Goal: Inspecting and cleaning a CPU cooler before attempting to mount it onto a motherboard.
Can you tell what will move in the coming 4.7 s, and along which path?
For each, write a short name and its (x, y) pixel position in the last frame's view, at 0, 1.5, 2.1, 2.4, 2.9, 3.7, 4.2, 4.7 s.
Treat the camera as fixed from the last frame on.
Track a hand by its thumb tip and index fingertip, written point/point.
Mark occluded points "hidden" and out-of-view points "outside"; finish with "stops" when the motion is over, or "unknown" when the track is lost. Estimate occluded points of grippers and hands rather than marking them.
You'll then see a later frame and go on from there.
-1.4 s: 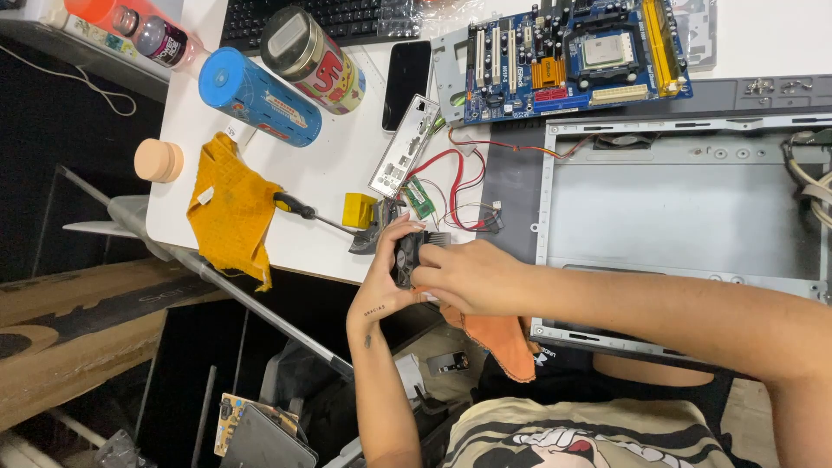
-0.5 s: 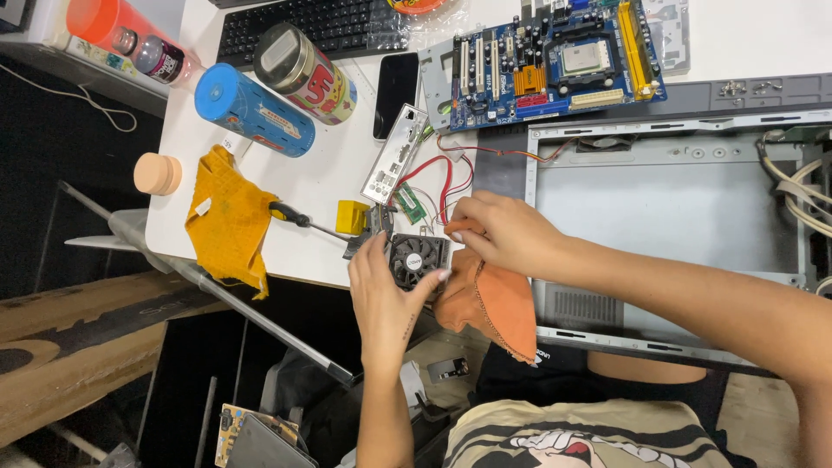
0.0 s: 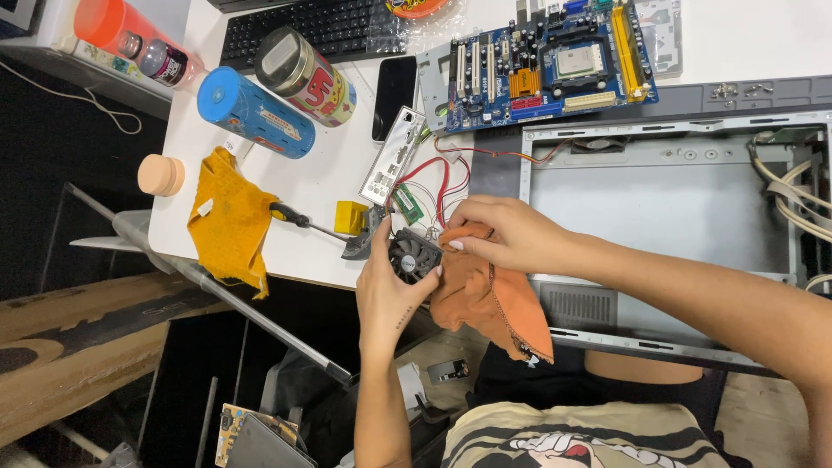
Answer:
orange cleaning cloth: (489, 294) (481, 308) (480, 297) (484, 314) (478, 296) (483, 310) (478, 315) (474, 300)
left hand: (444, 272)/(385, 215) (442, 294)/(423, 227) (442, 294)/(423, 230) (443, 293)/(425, 230) (438, 293)/(420, 231) (429, 287)/(407, 229) stops
right hand: (455, 239)/(453, 231) (440, 259)/(429, 256) (457, 237)/(445, 237) (452, 270)/(448, 272) (463, 236)/(443, 234) (468, 268)/(449, 265) (458, 276)/(444, 266) (456, 250)/(430, 241)

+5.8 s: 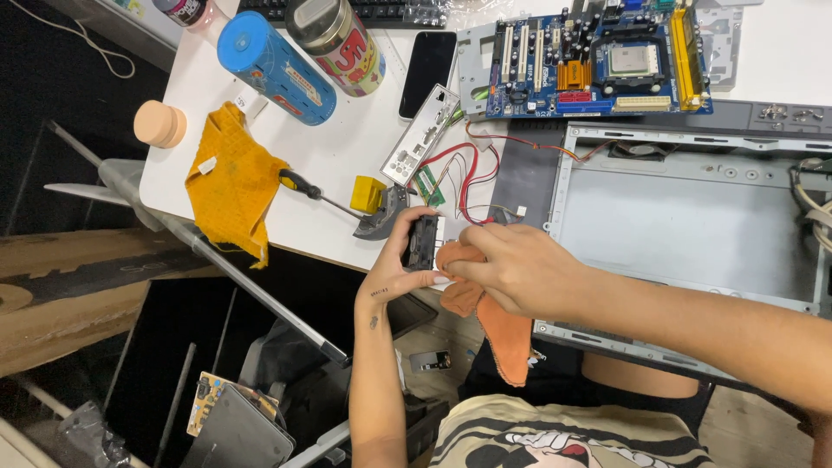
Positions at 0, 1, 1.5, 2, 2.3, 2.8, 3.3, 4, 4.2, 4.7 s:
CPU cooler with black fan and metal heatsink: (429, 244) (440, 248) (441, 250) (437, 245) (438, 246) (440, 248) (436, 245) (431, 243) (434, 245) (443, 234)
orange cleaning cloth: (497, 322) (494, 308) (494, 306) (494, 325) (495, 326) (488, 298) (489, 302) (487, 312) (489, 314) (498, 318)
left hand: (450, 279)/(434, 215) (462, 287)/(450, 217) (463, 285)/(450, 215) (461, 286)/(448, 217) (457, 284)/(454, 218) (461, 281)/(446, 215) (454, 278)/(433, 211) (449, 234)/(397, 211) (455, 232)/(405, 203) (457, 273)/(424, 190)
right hand: (476, 271)/(457, 266) (482, 248)/(467, 245) (480, 242)/(462, 237) (467, 274)/(453, 267) (472, 276)/(459, 274) (488, 243)/(459, 233) (497, 251)/(478, 235) (492, 273)/(469, 264) (495, 274)/(470, 267) (497, 269)/(468, 261)

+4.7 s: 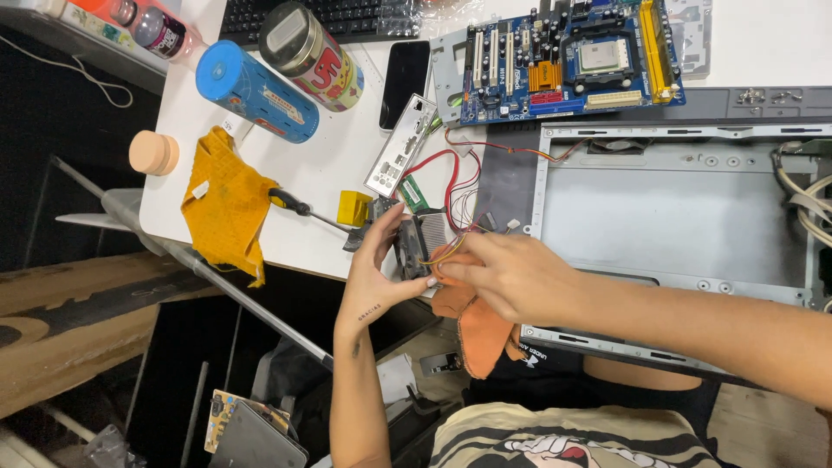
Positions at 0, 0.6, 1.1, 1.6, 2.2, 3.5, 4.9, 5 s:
orange cleaning cloth: (480, 325) (474, 321) (465, 320) (462, 313) (466, 309) (466, 310) (468, 299) (469, 298)
left hand: (438, 283)/(400, 204) (440, 283)/(418, 220) (436, 291)/(416, 217) (446, 290)/(429, 221) (445, 290)/(430, 223) (447, 286)/(439, 221) stops
right hand: (475, 276)/(447, 270) (477, 278)/(458, 270) (456, 278)/(442, 272) (456, 272)/(457, 269) (460, 259)/(443, 237) (450, 254)/(435, 229) (452, 244)/(440, 231) (453, 248)/(442, 233)

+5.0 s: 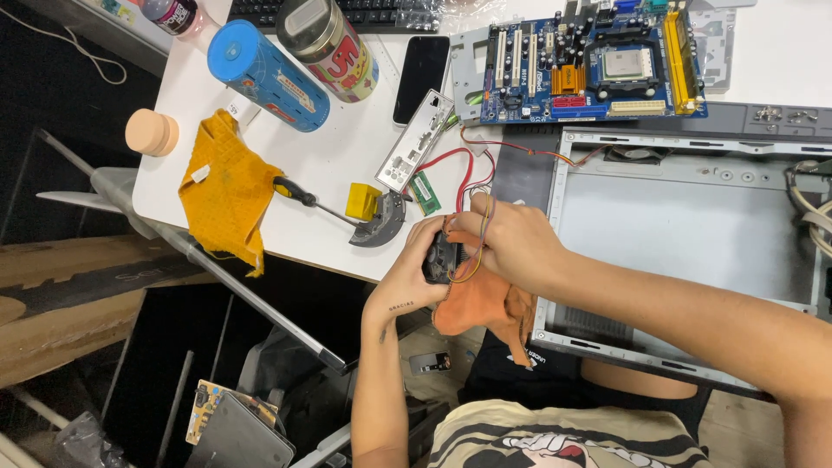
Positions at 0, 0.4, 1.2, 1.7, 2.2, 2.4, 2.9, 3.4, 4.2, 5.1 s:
CPU cooler with black fan and metal heatsink: (445, 256) (445, 255) (446, 258) (443, 258) (444, 259) (445, 255) (451, 254) (448, 252) (439, 252) (418, 264)
orange cleaning cloth: (482, 298) (484, 304) (486, 300) (485, 298) (482, 304) (483, 315) (489, 331) (489, 323) (487, 306) (490, 308)
left hand: (443, 281)/(460, 218) (449, 282)/(459, 216) (447, 283)/(456, 208) (440, 280)/(454, 211) (445, 284)/(453, 210) (464, 289)/(451, 210) (467, 293)/(452, 212) (464, 292)/(456, 211) (459, 283)/(421, 208) (426, 281)/(408, 269)
right hand: (469, 246)/(458, 230) (463, 253)/(464, 244) (459, 240)/(461, 238) (455, 230)/(458, 232) (463, 240)/(458, 235) (459, 259)/(455, 254) (468, 298)/(468, 291) (459, 284)/(466, 270) (478, 255)/(476, 245) (475, 262)/(465, 248)

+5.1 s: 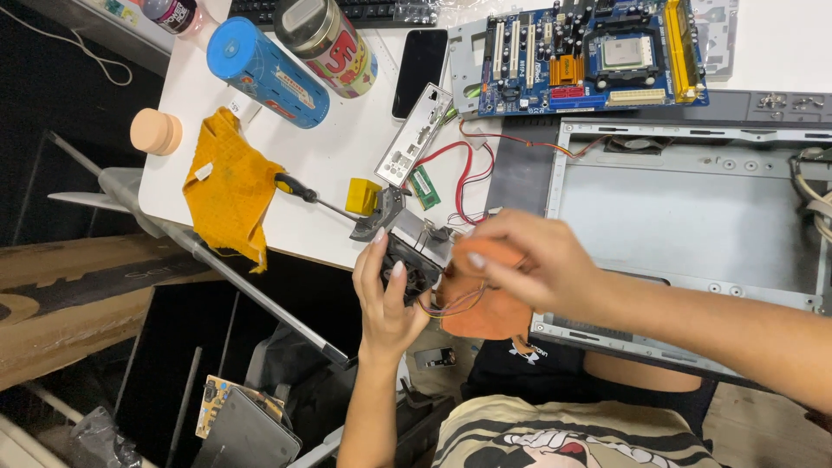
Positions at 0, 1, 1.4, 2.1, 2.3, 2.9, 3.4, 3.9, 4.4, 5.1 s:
CPU cooler with black fan and metal heatsink: (416, 257) (421, 269) (423, 270) (438, 288) (428, 284) (399, 254) (412, 262) (387, 273) (394, 270) (484, 255)
orange cleaning cloth: (486, 299) (485, 300) (488, 301) (502, 296) (504, 286) (475, 309) (483, 286) (473, 242) (512, 277) (512, 277)
left hand: (424, 274)/(405, 261) (425, 290)/(419, 290) (426, 289)/(424, 293) (444, 317)/(434, 332) (444, 303)/(386, 311) (406, 275)/(341, 226) (437, 286)/(356, 225) (379, 310)/(338, 220) (426, 310)/(313, 238) (476, 267)/(479, 238)
right hand: (471, 253)/(461, 240) (464, 238)/(466, 226) (447, 260)/(438, 228) (456, 227)/(461, 223) (467, 214)/(474, 213) (451, 275)/(449, 269) (440, 203)/(447, 199) (467, 149)/(474, 141) (456, 188)/(452, 135) (536, 342)/(502, 330)

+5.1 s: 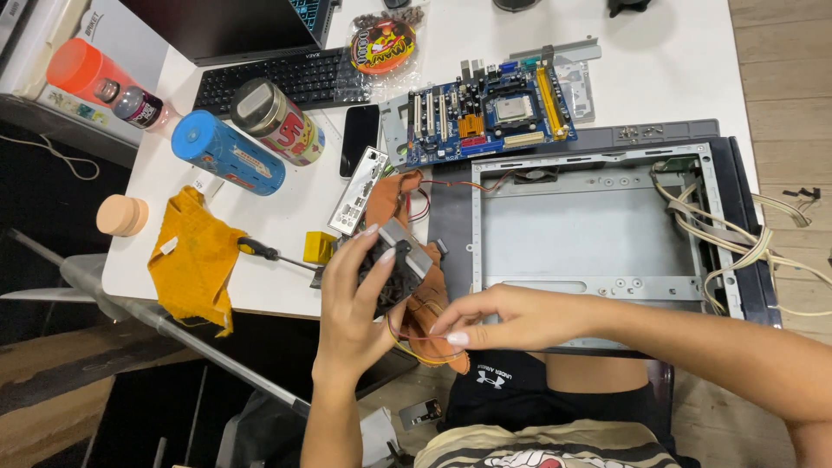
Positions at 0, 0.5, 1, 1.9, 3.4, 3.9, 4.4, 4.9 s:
CPU cooler with black fan and metal heatsink: (394, 266) (408, 266) (399, 259) (500, 77) (530, 94) stops
left hand: (401, 284)/(390, 255) (407, 285)/(415, 236) (415, 280)/(378, 221) (513, 122)/(503, 17) (500, 141)/(525, 56) (414, 115)/(420, 134) (440, 252)/(433, 242) (396, 219)/(396, 211)
right hand: (455, 339)/(434, 339) (483, 373)/(454, 346) (548, 384)/(523, 377) (635, 341)/(614, 333) (628, 337)/(610, 326) (624, 333)/(606, 343) (591, 369)/(588, 327) (609, 357)/(609, 337)

